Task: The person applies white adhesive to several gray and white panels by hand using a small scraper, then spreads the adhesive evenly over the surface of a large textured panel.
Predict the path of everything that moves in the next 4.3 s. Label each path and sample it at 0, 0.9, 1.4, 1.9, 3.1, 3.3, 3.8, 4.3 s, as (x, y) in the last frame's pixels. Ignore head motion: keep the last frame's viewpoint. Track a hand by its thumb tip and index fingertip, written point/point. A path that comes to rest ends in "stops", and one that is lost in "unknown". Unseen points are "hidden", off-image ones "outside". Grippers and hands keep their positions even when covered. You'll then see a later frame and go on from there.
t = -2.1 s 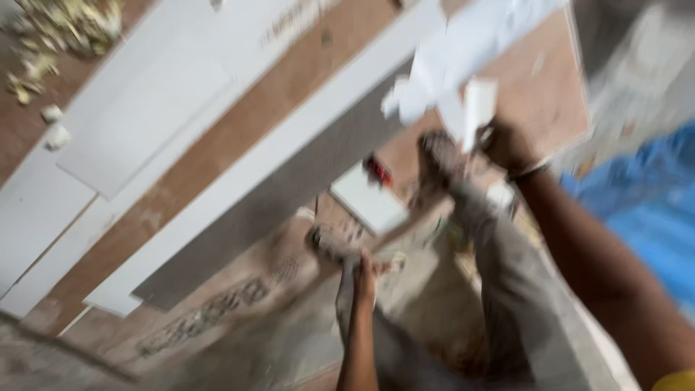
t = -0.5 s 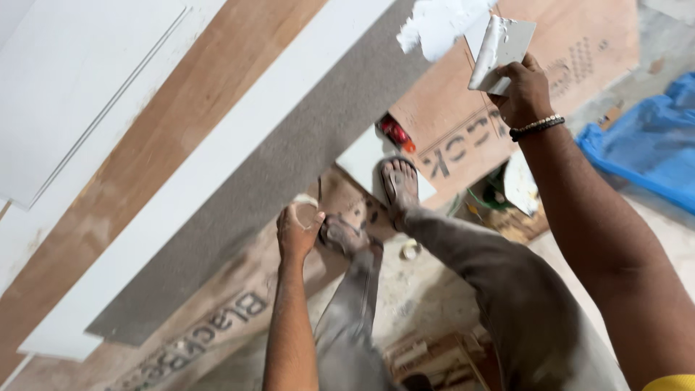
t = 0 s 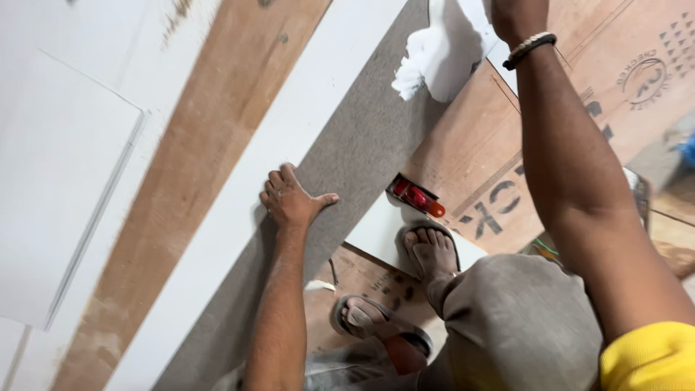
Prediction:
small white rectangular scraper: (490, 70) (393, 65) (469, 52) (396, 29) (445, 37) (452, 39) (413, 168) (466, 15)
long gray textured laminate panel: (380, 122) (369, 126) (369, 124) (366, 131) (363, 133) (362, 130) (362, 124) (373, 134)
left hand: (335, 198)/(288, 169) (312, 186)/(299, 200) (309, 180)/(297, 201) (312, 184)/(297, 198) (299, 181)/(291, 203) (298, 178)/(289, 201) (297, 173)/(291, 190) (307, 183)/(298, 195)

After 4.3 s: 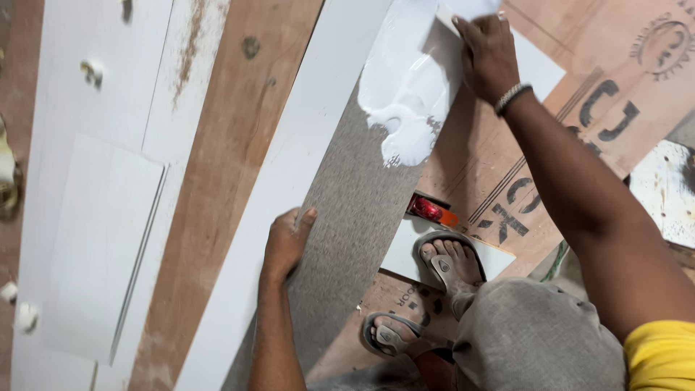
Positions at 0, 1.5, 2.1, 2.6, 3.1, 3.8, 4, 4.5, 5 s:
small white rectangular scraper: (451, 18) hidden (434, 109) (467, 72) (402, 45) (370, 237) (396, 191) (437, 46) (299, 173)
long gray textured laminate panel: (386, 147) (390, 159) (383, 154) (383, 138) (388, 133) (375, 147) (372, 153) (368, 156) (367, 163)
left hand: (314, 208)/(311, 219) (323, 227)/(311, 240) (308, 221)/(299, 228) (310, 206)/(307, 215) (322, 203)/(315, 217) (312, 199)/(310, 210) (315, 208)/(309, 210) (303, 245)/(287, 235) (301, 245)/(286, 234)

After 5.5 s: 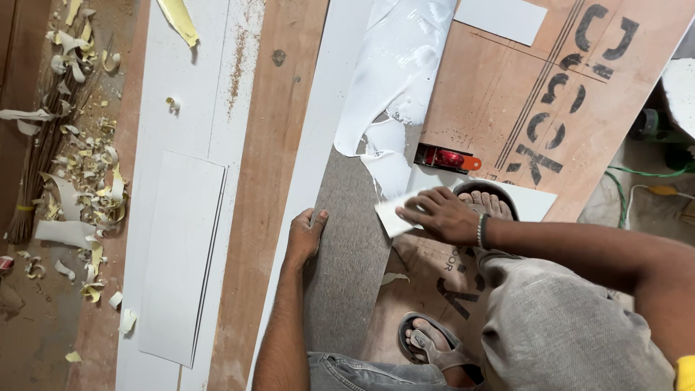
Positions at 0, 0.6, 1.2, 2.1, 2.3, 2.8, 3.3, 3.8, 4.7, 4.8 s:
small white rectangular scraper: (397, 215) (414, 59) (401, 185) (385, 90) (346, 139) (381, 225) (423, 102) (433, 75) (322, 211) (356, 208)
long gray textured laminate panel: (377, 139) (382, 138) (374, 137) (375, 160) (369, 167) (367, 167) (371, 171) (375, 177) (374, 191) (370, 194)
left hand: (325, 212)/(327, 216) (328, 213)/(327, 217) (321, 209)/(325, 213) (320, 263)/(318, 264) (321, 263)/(315, 260) (308, 252)/(310, 261) (322, 246)/(321, 256) (328, 270)/(310, 269) (333, 281)/(316, 285) (330, 279)/(316, 291)
right hand: (419, 220)/(396, 207) (428, 71)/(420, 57) (428, 189)/(406, 175) (398, 104)/(392, 89) (366, 147)/(353, 136) (405, 225)/(378, 219) (468, 126)/(458, 122) (449, 85)/(438, 75) (350, 216)/(331, 209) (374, 222)/(359, 209)

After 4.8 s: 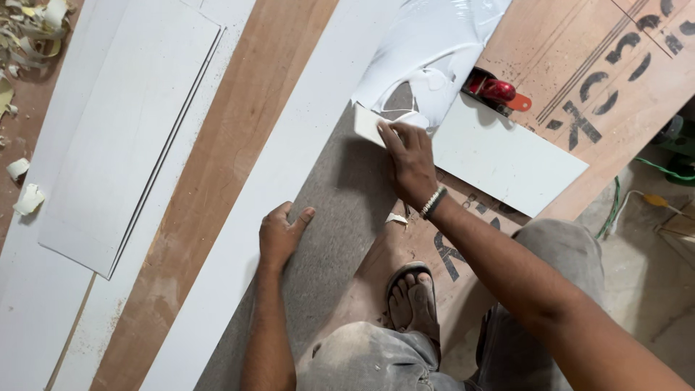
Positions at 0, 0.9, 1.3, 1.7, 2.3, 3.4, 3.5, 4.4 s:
small white rectangular scraper: (371, 126) (436, 39) (353, 143) (395, 210) (406, 145) (454, 67) (458, 47) (329, 176)
long gray textured laminate panel: (386, 122) (388, 119) (379, 120) (383, 123) (390, 122) (394, 139) (396, 139) (369, 160)
left hand: (313, 207)/(291, 220) (308, 204)/(295, 219) (308, 204)/(301, 216) (310, 205)/(303, 214) (312, 202)/(304, 215) (319, 218)/(307, 228) (318, 229)/(303, 233) (296, 262)/(290, 266)
right hand: (387, 149)/(376, 126) (455, 47)/(451, 35) (382, 151)/(368, 136) (415, 212)/(400, 196) (427, 157)/(418, 140) (474, 88)/(465, 72) (474, 70)/(466, 54) (356, 186)/(336, 172)

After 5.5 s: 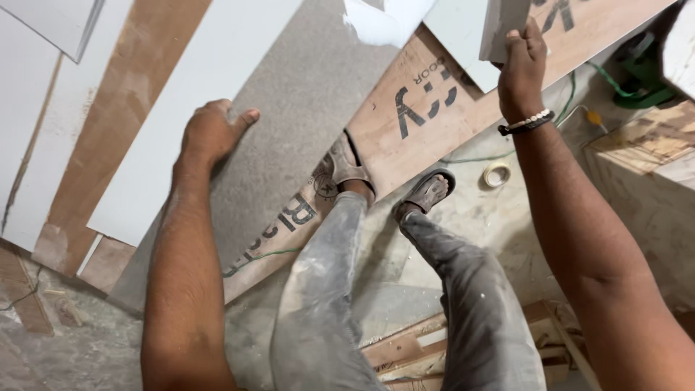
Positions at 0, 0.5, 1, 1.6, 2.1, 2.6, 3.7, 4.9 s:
small white rectangular scraper: (503, 27) (444, 25) (399, 23) (317, 60) (374, 128) hidden (382, 126) (329, 119)
long gray textured laminate panel: (342, 49) (352, 50) (346, 63) (339, 62) (340, 79) (329, 92) (336, 94) (320, 110)
left hand: (255, 115)/(224, 108) (271, 126)/(252, 131) (267, 136)/(244, 149) (275, 131)/(247, 127) (266, 151)/(239, 147) (252, 170)/(220, 168) (245, 187)/(209, 177) (244, 194)/(215, 183)

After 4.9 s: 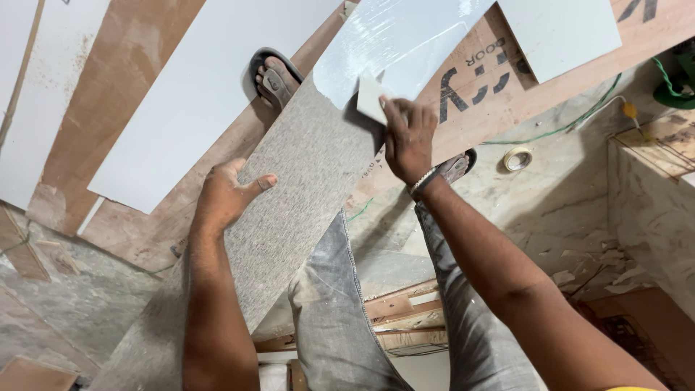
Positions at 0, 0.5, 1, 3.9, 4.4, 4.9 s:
small white rectangular scraper: (372, 99) (465, 24) (391, 28) (443, 55) (364, 55) (330, 142)
long gray textured laminate panel: (364, 87) (349, 94) (352, 94) (360, 101) stops
left hand: (279, 179)/(241, 160) (266, 177)/(236, 162) (277, 178)/(254, 166) (282, 175)/(248, 156) (287, 174)/(252, 152) (285, 172)/(253, 152)
right hand: (390, 124)/(379, 96) (466, 41)/(471, 21) (392, 68)/(390, 49) (433, 88)/(433, 79) (373, 74)/(373, 57) (342, 174)/(332, 147)

